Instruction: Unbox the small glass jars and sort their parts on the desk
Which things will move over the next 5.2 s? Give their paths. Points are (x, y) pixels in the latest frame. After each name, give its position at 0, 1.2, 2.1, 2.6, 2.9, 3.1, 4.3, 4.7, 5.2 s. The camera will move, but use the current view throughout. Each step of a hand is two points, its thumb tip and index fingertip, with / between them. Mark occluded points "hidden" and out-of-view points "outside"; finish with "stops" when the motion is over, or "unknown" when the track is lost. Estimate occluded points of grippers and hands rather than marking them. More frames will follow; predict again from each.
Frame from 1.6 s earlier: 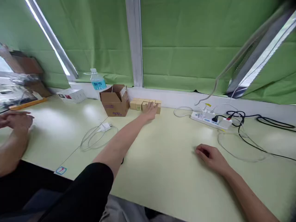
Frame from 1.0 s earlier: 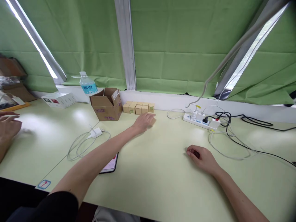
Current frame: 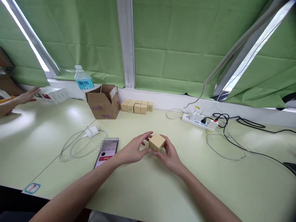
small tan cardboard box: (157, 142) (157, 148) (156, 145) (153, 144) (152, 144) (153, 144) (149, 139) (148, 138) (150, 138)
green jar lid: hidden hidden hidden hidden hidden hidden (175, 138) (168, 148) hidden
small clear glass jar: hidden hidden hidden hidden hidden hidden (169, 139) (164, 148) hidden
left hand: (151, 148)/(154, 132) (153, 153)/(158, 142) (155, 150)/(157, 140) (156, 151)/(155, 139) (156, 151)/(154, 139) (156, 152)/(155, 139) (150, 145)/(150, 136) (152, 144)/(147, 135) (156, 144)/(149, 133)
right hand: (153, 151)/(156, 136) (159, 150)/(160, 136) (165, 145)/(166, 133) (172, 143)/(165, 143) (167, 147)/(164, 147) (166, 148)/(165, 153) (177, 135)/(178, 137) (173, 144)/(171, 146) (158, 144)/(164, 133)

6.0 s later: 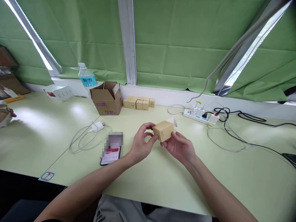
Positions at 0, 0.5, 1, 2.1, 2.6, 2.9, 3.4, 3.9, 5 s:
small tan cardboard box: (163, 131) (167, 130) (166, 130) (161, 135) (168, 132) (165, 133) (164, 133) (160, 131) (140, 133)
left hand: (156, 135)/(155, 126) (156, 136)/(157, 128) (160, 136)/(160, 132) (157, 141)/(154, 131) (157, 141)/(157, 143) (161, 141)/(156, 134) (154, 140)/(161, 137) (155, 134)/(152, 133) (136, 125)/(134, 119)
right hand: (171, 131)/(163, 129) (172, 134)/(166, 127) (171, 137)/(166, 127) (165, 135)/(162, 129) (175, 127)/(169, 130) (170, 130)/(166, 129) (171, 128)/(168, 131) (163, 127)/(169, 126) (167, 146)/(172, 140)

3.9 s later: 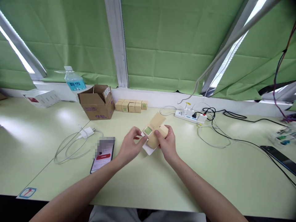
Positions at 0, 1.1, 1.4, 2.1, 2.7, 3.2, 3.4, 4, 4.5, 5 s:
small tan cardboard box: (152, 134) (133, 136) (134, 135) (137, 130) stops
green jar lid: hidden (163, 142) (159, 142) (155, 139) (148, 131) (146, 130) (145, 130) (146, 134) (147, 134) (150, 134)
small clear glass jar: hidden (159, 143) hidden hidden (157, 138) (160, 139) (160, 139) (161, 138) hidden hidden
left hand: (148, 136)/(144, 136) (129, 129)/(127, 123) (148, 137)/(150, 131) (153, 136)/(153, 139) (149, 125)/(144, 128) (146, 125)/(143, 129) (144, 126)/(143, 129) (148, 133)/(147, 133) (148, 132)/(145, 130) (151, 138)/(153, 129)
right hand: (155, 129)/(161, 128) (161, 148)/(165, 141) (157, 148)/(158, 140) (152, 145)/(151, 137) (155, 141)/(155, 135) (159, 142)/(159, 135) (159, 143)/(160, 133) (162, 142)/(162, 133) (148, 134)/(153, 135) (152, 134)/(154, 134)

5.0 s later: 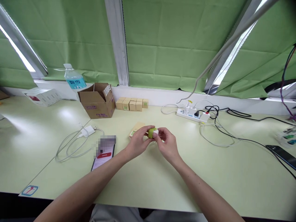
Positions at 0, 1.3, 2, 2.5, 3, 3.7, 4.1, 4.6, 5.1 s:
green jar lid: (151, 133) (149, 128) (153, 133) (152, 135) (153, 134) (151, 135) (153, 132) (149, 129) (144, 123)
white jar insert: (156, 133) (153, 131) (156, 135) (157, 137) (157, 137) (154, 138) (156, 135) (166, 126) (156, 135)
left hand: (152, 137)/(154, 128) (154, 135)/(155, 130) (156, 135)/(154, 140) (155, 134)/(154, 142) (157, 135)/(155, 141) (150, 137)/(151, 142) (154, 133)/(158, 130) (149, 132)/(151, 124) (146, 129)/(145, 119)
right hand: (153, 133)/(155, 133) (157, 137)/(159, 127) (154, 139)/(156, 134) (155, 140)/(156, 135) (156, 139)/(157, 136) (155, 140)/(153, 138) (155, 137)/(155, 133) (166, 124)/(166, 123) (155, 141)/(147, 134)

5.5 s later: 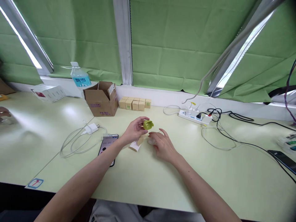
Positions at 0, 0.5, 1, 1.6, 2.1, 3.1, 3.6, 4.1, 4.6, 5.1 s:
green jar lid: (148, 125) (156, 132) (159, 132) (157, 131) (156, 132) (159, 132) (156, 132) (150, 127) (164, 149) (166, 151)
tiny yellowish jar part: hidden hidden hidden hidden hidden hidden hidden (163, 131) (172, 135) (172, 136)
left hand: (149, 131)/(149, 120) (156, 138)/(155, 127) (156, 132)/(155, 131) (155, 131)/(154, 132) (153, 133)/(154, 134) (159, 137)/(161, 130) (158, 140)/(158, 130) (151, 133)/(151, 125) (163, 154)/(166, 146) (158, 143)/(161, 137)
right hand: (158, 146)/(149, 138) (155, 139)/(156, 126) (158, 136)/(160, 126) (156, 136)/(157, 127) (155, 136)/(156, 128) (160, 134)/(157, 132) (158, 137)/(157, 133) (166, 131)/(166, 132) (173, 136)/(173, 136) (174, 138)/(173, 137)

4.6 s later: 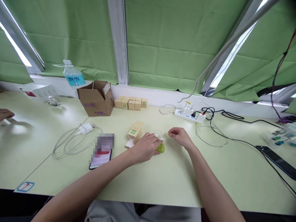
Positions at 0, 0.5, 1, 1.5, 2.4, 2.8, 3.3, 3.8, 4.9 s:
green jar lid: (160, 148) (161, 149) (161, 153) (158, 147) (165, 144) stops
small clear glass jar: (158, 134) (158, 134) (158, 134) (158, 134) (158, 134) (158, 134) (158, 134) (158, 135) (172, 129)
white jar insert: hidden hidden hidden hidden hidden (148, 139) (149, 138) (151, 136) (164, 129)
left hand: (159, 152)/(162, 144) (154, 142)/(157, 136) (158, 154)/(160, 143) (154, 149)/(159, 145) (146, 143)/(149, 138) (145, 141)/(147, 140) (147, 140)/(149, 138) (149, 139)/(150, 136) (161, 129)/(162, 129)
right hand: (169, 134)/(169, 135) (170, 137)/(169, 136) (170, 139)/(169, 139) (168, 137)/(167, 136) (175, 145)/(169, 148) (172, 138)/(165, 136) (166, 133)/(167, 134) (160, 135)/(158, 129) (174, 131)/(176, 124)

